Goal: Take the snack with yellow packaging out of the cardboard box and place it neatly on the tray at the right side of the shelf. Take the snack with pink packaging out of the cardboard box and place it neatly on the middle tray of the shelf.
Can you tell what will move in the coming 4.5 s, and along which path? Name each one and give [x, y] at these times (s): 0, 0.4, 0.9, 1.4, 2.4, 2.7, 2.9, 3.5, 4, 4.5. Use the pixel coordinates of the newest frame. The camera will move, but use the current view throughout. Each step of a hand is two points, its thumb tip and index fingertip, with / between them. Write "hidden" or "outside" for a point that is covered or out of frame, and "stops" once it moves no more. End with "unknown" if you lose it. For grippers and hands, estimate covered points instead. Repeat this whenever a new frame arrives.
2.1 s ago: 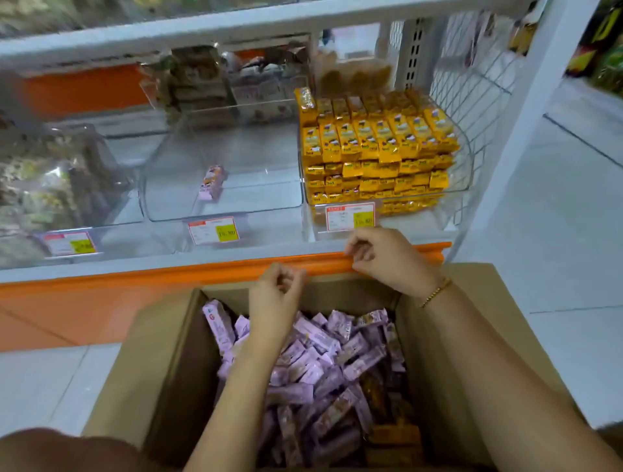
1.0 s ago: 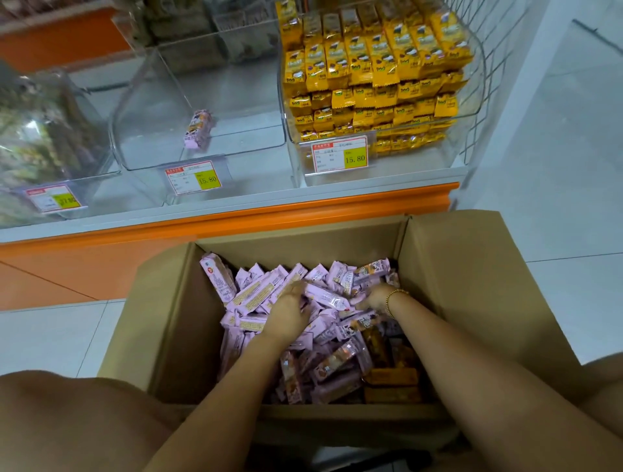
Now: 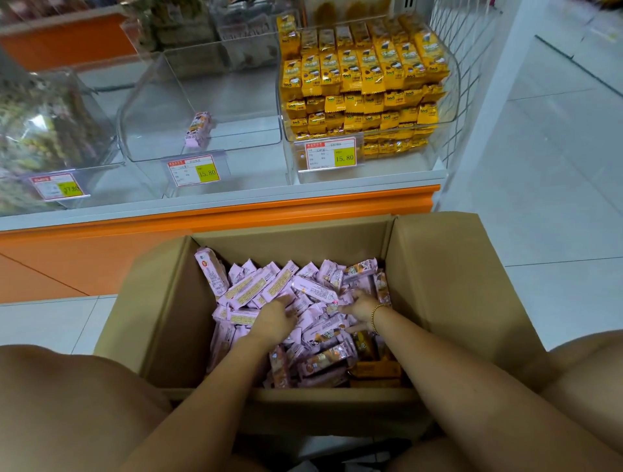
pink snack packet: hidden [311, 293] [302, 244] [237, 205] [213, 176] [186, 163] [170, 149] [198, 94] [192, 123] [196, 128]
pink snack packet: hidden [348, 263] [327, 280] [297, 222] [242, 100] [206, 140] [185, 128] [214, 87] [207, 123] [212, 128]
left hand: [294, 313]/[290, 295] [305, 286]/[298, 273] [305, 251]/[315, 253] [268, 219]/[263, 225] [216, 190]/[220, 174] [184, 152]/[204, 151] [173, 135]/[183, 133] [154, 155]/[157, 139] [158, 172]/[160, 149] [180, 244]/[176, 248]
right hand: [337, 311]/[348, 296] [357, 262]/[356, 259] [324, 238]/[311, 231] [299, 171]/[314, 193] [246, 116]/[241, 98] [212, 149]/[213, 134] [189, 152]/[194, 127] [212, 107]/[222, 109] [201, 126]/[214, 131] [224, 206]/[205, 197]

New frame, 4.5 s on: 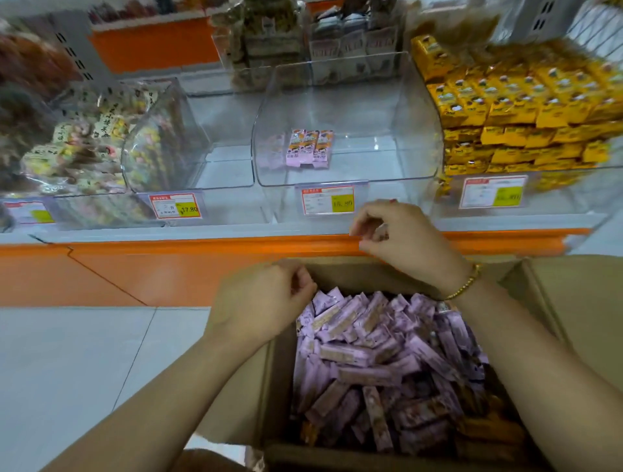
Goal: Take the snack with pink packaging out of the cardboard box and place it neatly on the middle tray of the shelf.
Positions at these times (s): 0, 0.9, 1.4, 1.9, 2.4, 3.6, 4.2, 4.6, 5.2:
pink snack packet: hidden hidden [392, 305] [350, 290] [328, 294] [354, 236] [356, 224] [348, 160] [336, 140]
pink snack packet: hidden hidden hidden [377, 256] [367, 329] [411, 280] [386, 216] [373, 164] [348, 134]
left hand: [313, 283]/[302, 286] [283, 334]/[267, 330] [294, 328]/[277, 329] [345, 279]/[348, 279] [326, 290]/[320, 282] [333, 238]/[338, 239] [390, 253]/[394, 251] [351, 170]/[375, 178] [308, 199]/[309, 172]
right hand: [364, 244]/[351, 235] [358, 332]/[350, 301] [388, 314]/[390, 293] [376, 283]/[369, 274] [382, 300]/[384, 289] [425, 255]/[406, 249] [391, 240]/[396, 216] [348, 199]/[367, 153] [327, 156]/[347, 138]

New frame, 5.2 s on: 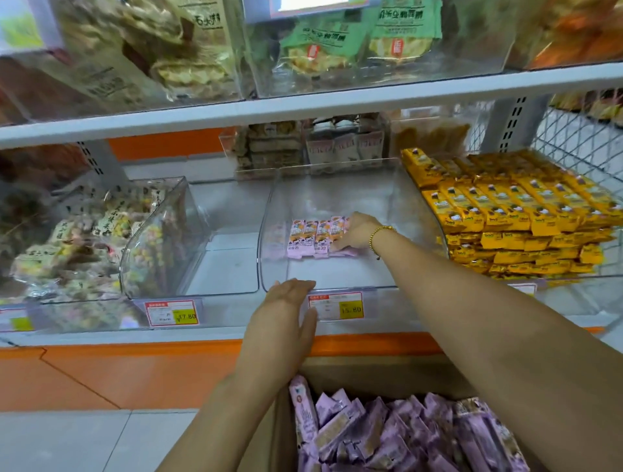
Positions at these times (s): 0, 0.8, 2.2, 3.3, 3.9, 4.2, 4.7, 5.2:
pink snack packet: [348, 229] [354, 225] [356, 240] stops
pink snack packet: outside outside outside [373, 465] [388, 416] [369, 429] [377, 401] [398, 409]
pink snack packet: hidden hidden [379, 438] [398, 426] [430, 394] [407, 393] [442, 367] [413, 376]
left hand: [314, 304]/[314, 275] [315, 304]/[317, 270] [308, 438]/[302, 415] outside [379, 408]/[381, 397] [393, 410]/[401, 428] [381, 415]/[385, 376] [401, 413]/[404, 383]
right hand: [329, 249]/[346, 230] [339, 248]/[310, 235] [395, 431]/[393, 413] outside/[379, 441] [458, 424]/[397, 391] [419, 412]/[383, 399] [463, 385]/[426, 368] [435, 434]/[416, 391]

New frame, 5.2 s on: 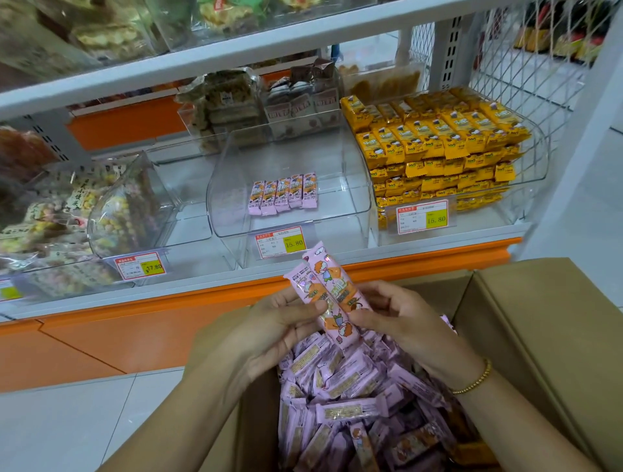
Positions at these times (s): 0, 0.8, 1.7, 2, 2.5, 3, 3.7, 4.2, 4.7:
pink snack packet: [322, 305] [320, 254] [286, 147] [303, 140] [323, 157] [323, 182] stops
pink snack packet: [337, 280] [350, 249] [306, 140] [315, 135] [332, 153] [335, 179] [334, 174] [340, 181] [340, 181]
left hand: [325, 308]/[335, 290] [323, 283]/[331, 269] [303, 163]/[311, 161] [296, 161]/[311, 158] [303, 186]/[322, 166] [309, 207]/[315, 180] [305, 202]/[304, 181] [281, 184]/[268, 204] [253, 344]/[255, 330]
right hand: [349, 318]/[343, 294] [346, 269]/[331, 266] [288, 178]/[313, 132] [300, 162]/[313, 121] [312, 172]/[328, 165] [325, 201]/[343, 176] [323, 198]/[327, 201] [299, 185]/[318, 188] [320, 342]/[325, 335]

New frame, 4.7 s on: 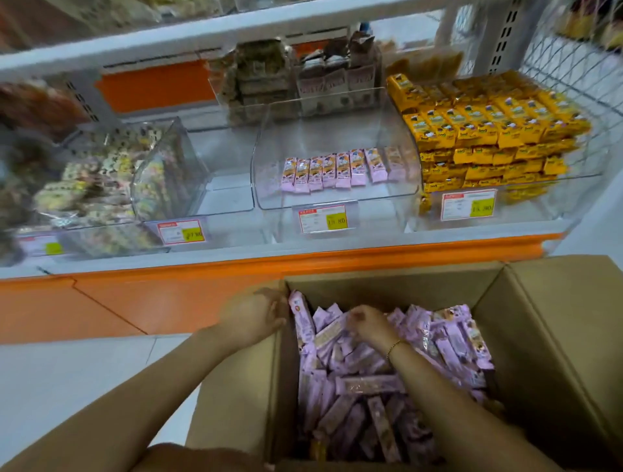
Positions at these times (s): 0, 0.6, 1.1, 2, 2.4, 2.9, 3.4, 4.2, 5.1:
pink snack packet: [376, 164] [376, 164] [376, 164] [376, 164] [376, 164] [376, 164] [376, 164] [376, 166] [357, 159]
pink snack packet: [302, 317] [304, 329] [311, 328] [351, 254] [321, 167] [320, 195] [309, 201] stops
pink snack packet: [331, 332] [328, 343] [368, 312] [425, 247] [422, 177] [417, 145] [371, 122] [410, 114] [373, 152]
left hand: [283, 318]/[284, 305] [295, 306]/[304, 301] [303, 318]/[308, 306] [336, 260]/[329, 279] [308, 150]/[311, 155] [328, 186]/[311, 186] [340, 125]/[351, 137] [376, 186]/[380, 160] [364, 179]/[367, 163]
right hand: [344, 321]/[348, 315] [345, 346]/[342, 325] [377, 298]/[372, 305] [425, 256]/[417, 249] [427, 143]/[423, 170] [421, 122]/[432, 107] [386, 124]/[388, 108] [420, 127]/[419, 100] [375, 133]/[377, 136]

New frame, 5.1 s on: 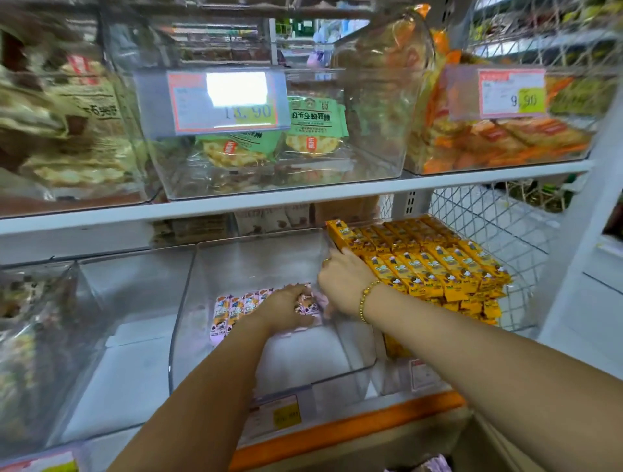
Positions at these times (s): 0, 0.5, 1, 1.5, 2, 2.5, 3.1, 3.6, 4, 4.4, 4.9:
pink snack packet: [255, 372] [255, 372] [255, 372] [255, 372] [255, 372] [255, 372] [255, 372] [249, 365] [222, 368] stops
pink snack packet: [324, 300] [331, 325] [335, 319] [336, 316] [324, 298] stops
left hand: [314, 320]/[315, 300] [324, 305]/[317, 295] [324, 296]/[318, 287] [342, 346]/[323, 287] [335, 314]/[317, 277] [307, 328]/[300, 289] [282, 328]/[275, 304] [242, 364]/[243, 355] [224, 360]/[221, 353] outside outside
right hand: [324, 281]/[326, 280] [327, 294]/[331, 294] [354, 298]/[350, 282] [355, 299]/[351, 281] [353, 301]/[351, 280] [357, 309]/[356, 287] [359, 301]/[356, 285] [361, 292]/[356, 274] [357, 295]/[355, 275] outside outside

